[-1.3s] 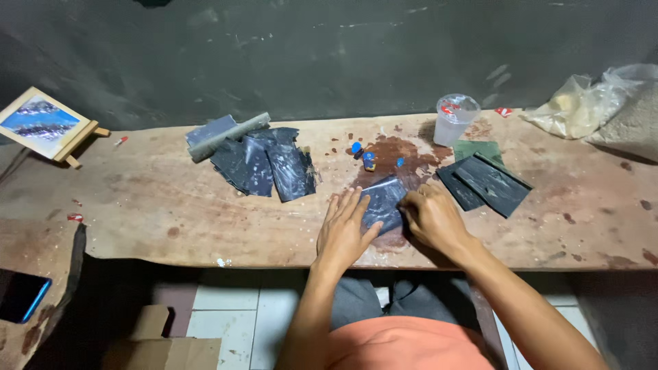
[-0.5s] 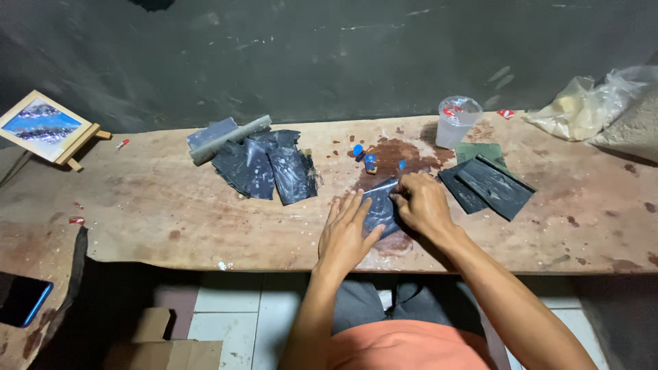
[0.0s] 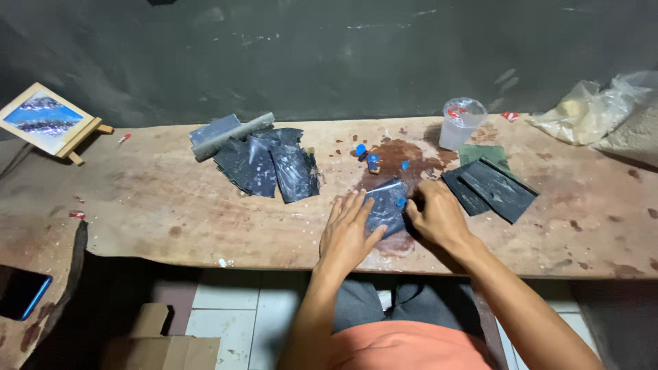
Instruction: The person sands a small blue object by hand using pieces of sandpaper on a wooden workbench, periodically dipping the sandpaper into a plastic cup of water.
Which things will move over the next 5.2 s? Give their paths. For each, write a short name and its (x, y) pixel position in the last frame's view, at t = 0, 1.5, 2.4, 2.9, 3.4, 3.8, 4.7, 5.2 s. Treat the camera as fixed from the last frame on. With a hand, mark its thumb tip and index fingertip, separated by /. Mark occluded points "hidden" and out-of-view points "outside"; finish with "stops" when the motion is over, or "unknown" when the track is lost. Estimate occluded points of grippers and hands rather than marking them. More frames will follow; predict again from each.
right hand: (407, 204)/(414, 199) (396, 200)/(400, 196) (404, 214)/(407, 208) (400, 204)/(401, 200) (395, 200)/(395, 195) (399, 205)/(395, 200) (406, 207)/(408, 201) (404, 205)/(404, 199)

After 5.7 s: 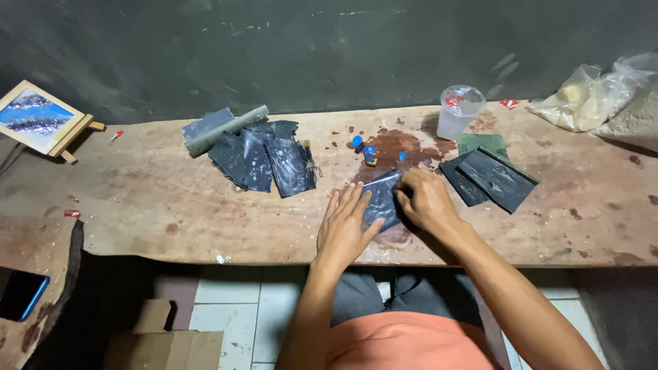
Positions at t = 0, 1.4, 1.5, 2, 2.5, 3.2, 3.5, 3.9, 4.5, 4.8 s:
small blue stone piece: (402, 156) (402, 157) (404, 158) (398, 176) (391, 198) hidden hidden hidden hidden hidden
left hand: (382, 222)/(369, 192) (383, 222)/(369, 193) (382, 222)/(369, 193) (382, 222)/(369, 193) (382, 221)/(369, 193) (383, 221)/(369, 192) (383, 222)/(369, 193) (382, 222)/(369, 194) (379, 240)/(362, 214) (382, 247)/(371, 222)
right hand: (401, 195)/(404, 190) (409, 161)/(408, 155) (410, 161)/(410, 155) (406, 205)/(405, 198) (400, 203)/(395, 195) (401, 203)/(400, 200) (403, 221)/(405, 217) (397, 205)/(401, 201) (393, 209)/(398, 206) (374, 218)/(377, 217)

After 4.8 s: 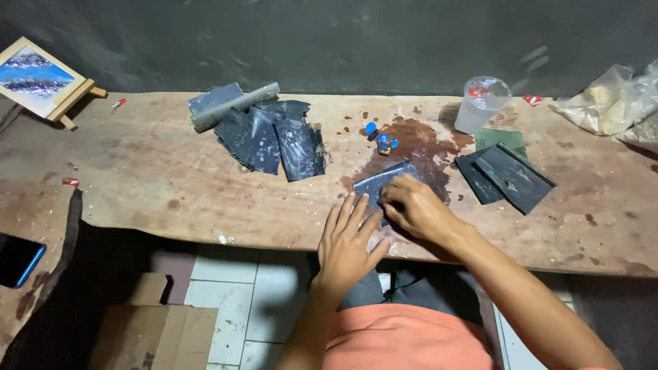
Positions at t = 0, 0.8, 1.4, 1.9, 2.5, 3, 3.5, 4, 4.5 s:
left hand: (390, 238)/(381, 212) (396, 260)/(390, 228) (385, 248)/(387, 225) (383, 248)/(385, 230) (384, 251)/(388, 228) (381, 246)/(386, 225) (379, 243)/(388, 224) stops
right hand: (384, 208)/(386, 207) (373, 196)/(380, 194) (366, 189)/(372, 187) (369, 192)/(375, 190) (379, 209)/(386, 208) (387, 219)/(395, 217) (378, 205)/(385, 204) (369, 191)/(377, 190) (371, 194)/(379, 193)

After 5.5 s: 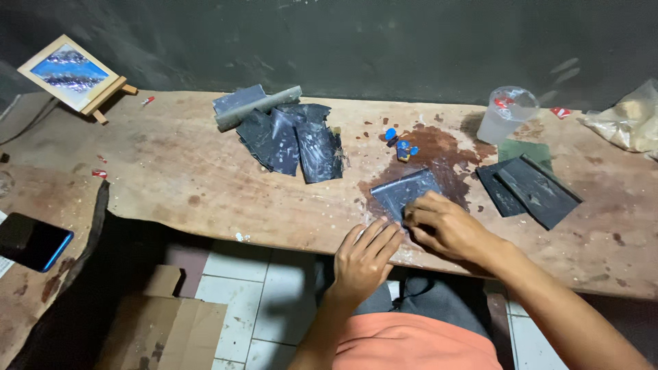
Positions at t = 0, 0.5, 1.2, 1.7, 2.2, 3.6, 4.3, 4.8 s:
right hand: (408, 231)/(414, 231) (396, 211)/(404, 210) (399, 215)/(407, 214) (389, 201)/(396, 198) (404, 215)/(408, 213) (403, 219)/(406, 215) (402, 210)/(401, 206) (403, 231)/(411, 229)

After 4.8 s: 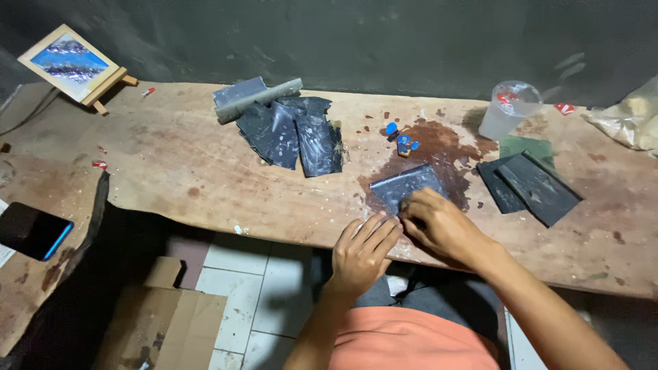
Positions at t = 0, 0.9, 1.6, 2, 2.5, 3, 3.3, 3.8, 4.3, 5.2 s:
right hand: (400, 226)/(409, 224) (390, 195)/(396, 194) (390, 196)/(397, 195) (396, 206)/(402, 205) (400, 218)/(408, 219) (405, 219)/(410, 218) (398, 209)/(400, 202) (404, 214)/(400, 205) (406, 212)/(409, 208) (392, 192)/(393, 189)

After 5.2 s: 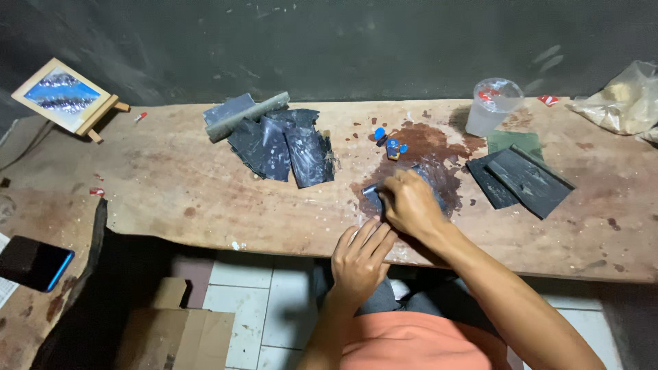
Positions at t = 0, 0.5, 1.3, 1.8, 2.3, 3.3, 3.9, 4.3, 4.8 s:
right hand: (385, 197)/(386, 195) (390, 206)/(390, 201) (383, 201)/(385, 197) (388, 203)/(391, 201) (392, 210)/(395, 207) (384, 204)/(381, 199) (381, 202)/(382, 200) (383, 206)/(381, 207) (401, 216)/(396, 207)

